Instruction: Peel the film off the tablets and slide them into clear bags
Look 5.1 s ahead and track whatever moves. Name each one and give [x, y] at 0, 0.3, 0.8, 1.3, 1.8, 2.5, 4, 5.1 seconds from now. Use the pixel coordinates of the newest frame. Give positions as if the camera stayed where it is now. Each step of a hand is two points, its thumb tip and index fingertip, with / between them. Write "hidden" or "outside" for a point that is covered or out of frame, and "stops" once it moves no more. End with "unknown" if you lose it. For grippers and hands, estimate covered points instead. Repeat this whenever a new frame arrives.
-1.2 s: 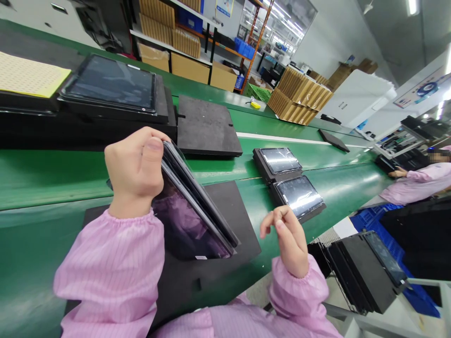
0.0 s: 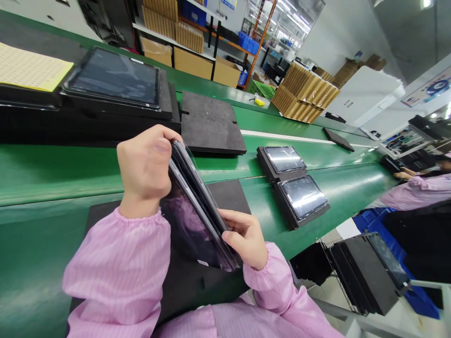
black tablet with protective film: [196, 212] [197, 210] [199, 210] [201, 212] [203, 213] [201, 215] [205, 223] [197, 233]
black tablet with protective film: [209, 202] [208, 199] [211, 200] [212, 202] [215, 203] [214, 206] [218, 213] [212, 226]
left hand: [167, 135]/[186, 153] [173, 137]/[187, 152] [176, 138]/[189, 153] [177, 137]/[189, 152] [178, 137]/[190, 153] [181, 139]/[189, 153] [175, 146]/[199, 122] [154, 119]/[190, 163]
right hand: [220, 236]/[208, 212] [220, 231]/[208, 213] [223, 232]/[208, 214] [223, 232]/[208, 214] [224, 234]/[208, 214] [222, 234]/[207, 215] [212, 184]/[187, 193] [192, 236]/[188, 195]

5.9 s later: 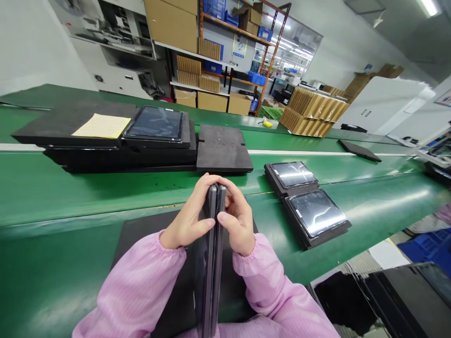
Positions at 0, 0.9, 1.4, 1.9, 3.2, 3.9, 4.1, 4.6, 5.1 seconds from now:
black tablet with protective film: [208, 258] [205, 270] [210, 273] [192, 248] [187, 241] [192, 235] [193, 233] [194, 233] [199, 246]
black tablet with protective film: [218, 258] [215, 270] [223, 273] [206, 242] [202, 236] [206, 231] [208, 228] [209, 228] [214, 242]
left hand: [215, 219]/[225, 180] [219, 237]/[226, 189] [204, 227]/[220, 189] [164, 175]/[189, 198] [170, 177]/[186, 190] [179, 181]/[206, 176] [189, 180]/[206, 175] [186, 179]/[206, 176] [183, 191]/[212, 185]
right hand: [217, 213]/[216, 179] [215, 236]/[216, 193] [211, 249]/[223, 218] [204, 292]/[213, 233] outside/[186, 207] outside/[190, 203] outside/[190, 202] outside/[191, 201] outside/[192, 216]

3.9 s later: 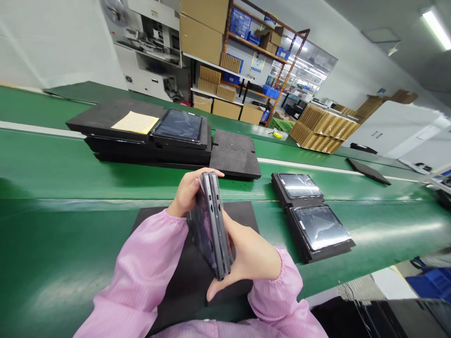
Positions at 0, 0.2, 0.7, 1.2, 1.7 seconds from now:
black tablet with protective film: [208, 226] [209, 225] [210, 225] [214, 236] [214, 247]
black tablet with protective film: [221, 224] [222, 222] [223, 223] [228, 234] [228, 244]
left hand: [204, 177]/[223, 177] [210, 178]/[223, 176] [209, 176]/[223, 176] [208, 185]/[228, 185] [212, 198]/[230, 199]
right hand: [195, 324]/[207, 198] [198, 320]/[208, 197] [200, 320]/[208, 196] outside/[209, 210] outside/[209, 212]

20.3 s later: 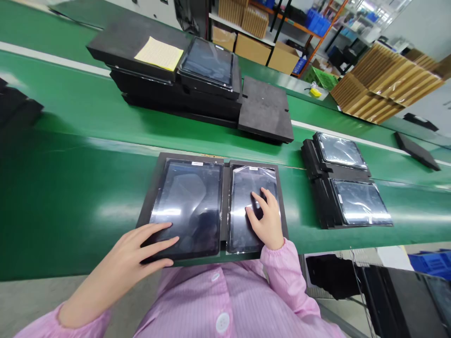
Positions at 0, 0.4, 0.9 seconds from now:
left hand: [168, 258]/[178, 241] [178, 250]/[180, 228] [215, 163]/[216, 164]

